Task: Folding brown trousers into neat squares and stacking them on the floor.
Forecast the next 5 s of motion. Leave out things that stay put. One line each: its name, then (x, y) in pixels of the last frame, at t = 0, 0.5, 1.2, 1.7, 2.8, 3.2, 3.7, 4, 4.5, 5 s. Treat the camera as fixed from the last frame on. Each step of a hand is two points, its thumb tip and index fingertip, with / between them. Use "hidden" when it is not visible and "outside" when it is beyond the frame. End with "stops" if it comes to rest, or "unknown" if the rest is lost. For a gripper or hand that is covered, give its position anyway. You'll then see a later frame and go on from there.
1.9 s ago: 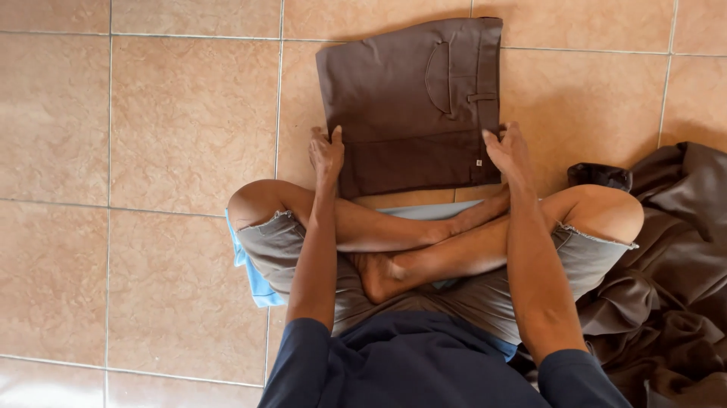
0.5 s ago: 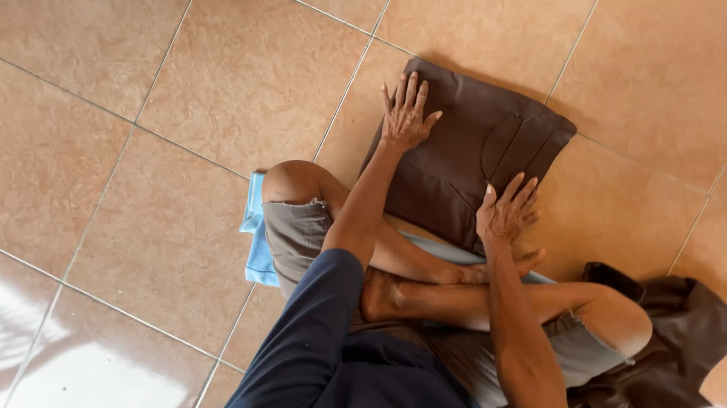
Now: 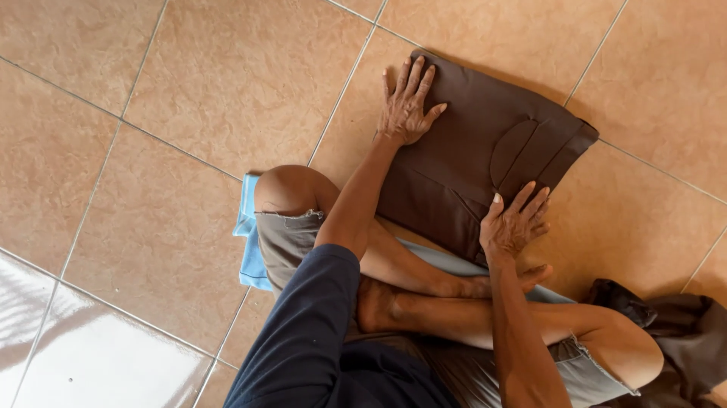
brown trousers: (479, 153) (479, 155) (468, 149) (460, 150) (476, 155) (485, 155) (475, 157) (485, 155) (493, 140) (371, 89)
left hand: (446, 106)/(431, 68) (449, 170)/(427, 126) (428, 182)/(410, 136) (430, 184)/(410, 139) (404, 143)/(388, 136) (417, 137)/(409, 123) (409, 141)/(392, 127) (414, 143)/(403, 128) (394, 140)/(390, 129) (177, 200)/(179, 182)
right hand: (498, 197)/(532, 186) (507, 199)/(539, 189) (492, 199)/(528, 185) (497, 199)/(532, 184) (534, 198)/(562, 204) (546, 193)/(560, 190) (532, 192)/(560, 191) (552, 193)/(561, 187) (564, 179)/(575, 172) (431, 132)/(425, 117)

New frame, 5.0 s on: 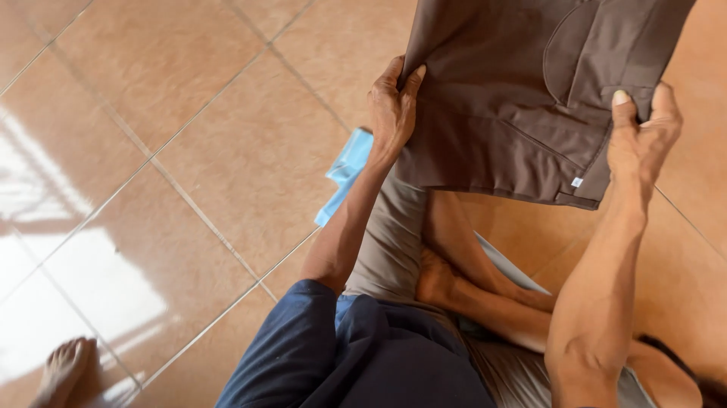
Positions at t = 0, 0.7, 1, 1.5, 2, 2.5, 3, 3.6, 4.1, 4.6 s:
brown trousers: (528, 85) (236, 106) (215, 145) (236, 150) (251, 155) stops
left hand: (420, 72)/(417, 63) (77, 210)/(79, 200) (89, 239)/(103, 234) (170, 207)/(146, 213) (202, 183)/(175, 183) (302, 115)/(271, 96) (562, 176)/(564, 130) outside outside outside
right hand: (623, 104)/(627, 88) (249, 50)/(252, 38) (215, 96)/(213, 87) (263, 122)/(249, 83) (288, 121)/(285, 92) (394, 100)/(413, 71) (640, 268)/(698, 273) outside outside outside

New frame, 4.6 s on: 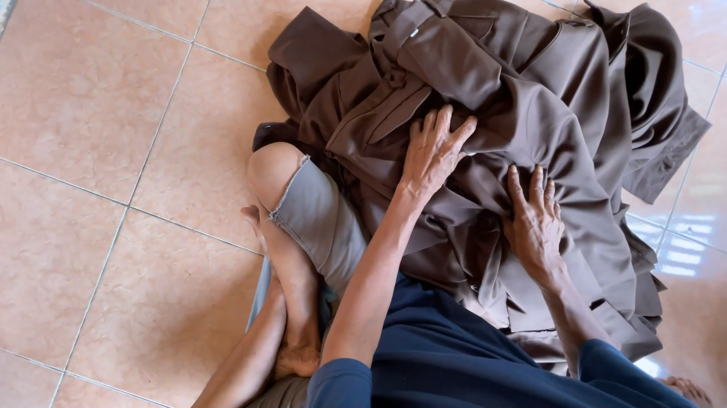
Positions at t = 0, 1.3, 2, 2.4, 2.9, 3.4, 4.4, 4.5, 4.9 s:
brown trousers: (523, 147) outside (184, 351) (146, 394) (152, 375) (85, 405) (133, 368) (124, 378) (137, 375)
left hand: (461, 153)/(472, 119) outside (165, 404)/outside outside (177, 388)/outside (64, 401)/outside outside outside (201, 378)/(179, 385)
right hand: (505, 221)/(514, 168) outside (278, 341)/(230, 320) (163, 387)/(147, 388) (176, 382)/(141, 343) outside (197, 348)/(192, 338) (176, 330)/(164, 316) (197, 283)/(204, 270)

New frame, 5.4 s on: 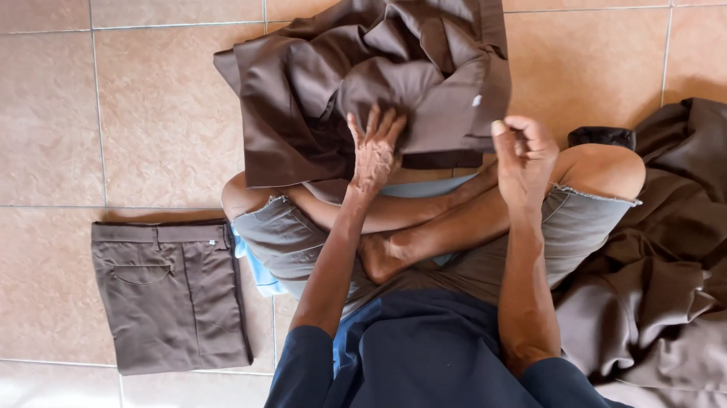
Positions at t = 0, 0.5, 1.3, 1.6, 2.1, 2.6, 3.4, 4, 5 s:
brown trousers: (369, 91) (359, 97) (365, 109) (367, 110) (342, 115) (337, 109) (337, 102) (335, 99) (359, 60)
left hand: (403, 157)/(401, 118) (430, 176)/(425, 143) (298, 133)/(310, 140) (292, 131)/(304, 136) (415, 145)/(415, 124) (285, 117)/(284, 102) (391, 142)/(401, 123) (413, 157)/(415, 128) (278, 84)/(280, 83)
right hand: (492, 128)/(500, 122) (452, 158)/(447, 146) (452, 179)/(475, 149) (455, 161)/(475, 151) (422, 185)/(420, 143) (419, 154)/(419, 147) (420, 144)/(419, 145) (421, 138)/(423, 134) (406, 129)/(409, 130)

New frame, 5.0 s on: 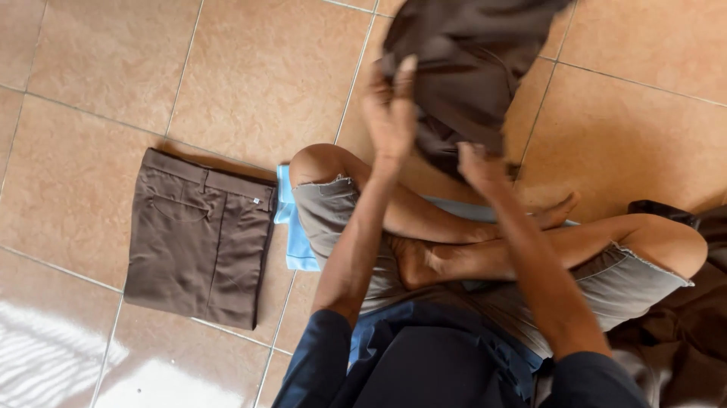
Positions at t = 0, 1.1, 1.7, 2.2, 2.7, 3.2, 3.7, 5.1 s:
brown trousers: (466, 68) (492, 92) (502, 99) (496, 100) (478, 106) (470, 102) (475, 94) (454, 135)
left hand: (413, 67)/(412, 68) (340, 112)/(336, 108) (335, 111)/(330, 105) (337, 104)/(332, 99) (317, 99)/(313, 93) (308, 97)/(304, 91) (309, 94)/(300, 93) (331, 102)/(329, 95)
right hand: (471, 147)/(473, 148) (556, 134)/(561, 117) (564, 138)/(566, 138) (531, 154)/(520, 143) (510, 166)/(516, 153) (539, 154)/(536, 155) (563, 141)/(554, 135) (495, 161)/(495, 143)

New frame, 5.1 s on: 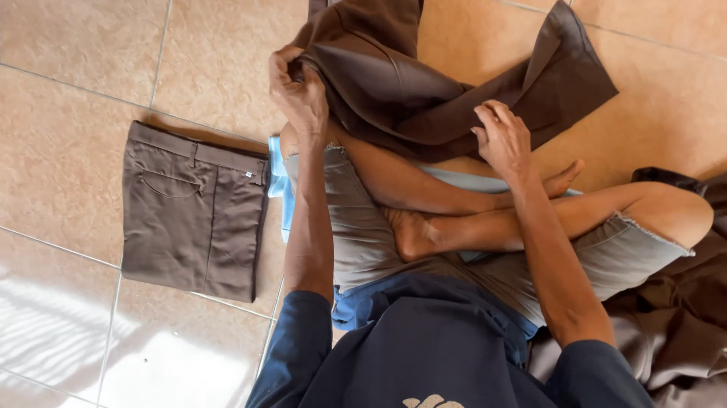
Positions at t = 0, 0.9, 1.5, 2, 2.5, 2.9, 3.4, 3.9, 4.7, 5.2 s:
brown trousers: (437, 100) (434, 96) (433, 94) (455, 25) (427, 61) (416, 55) (422, 53) (423, 60) (440, 66) (432, 59)
left hand: (306, 63)/(303, 54) (293, 60)/(292, 65) (293, 52)/(292, 39) (261, 53)/(257, 36) (388, 108)/(390, 80) (372, 109)/(368, 76) (394, 113)/(397, 109) (386, 120)/(380, 116) (390, 115)/(396, 99) (365, 66)/(368, 53)
right hand: (481, 129)/(481, 109) (522, 131)/(510, 116) (583, 110)/(571, 86) (649, 109)/(650, 87) (490, 135)/(504, 102) (528, 120)/(542, 102) (558, 105)/(562, 103) (555, 113)/(567, 114) (609, 95)/(614, 98) (637, 20)/(642, 34)

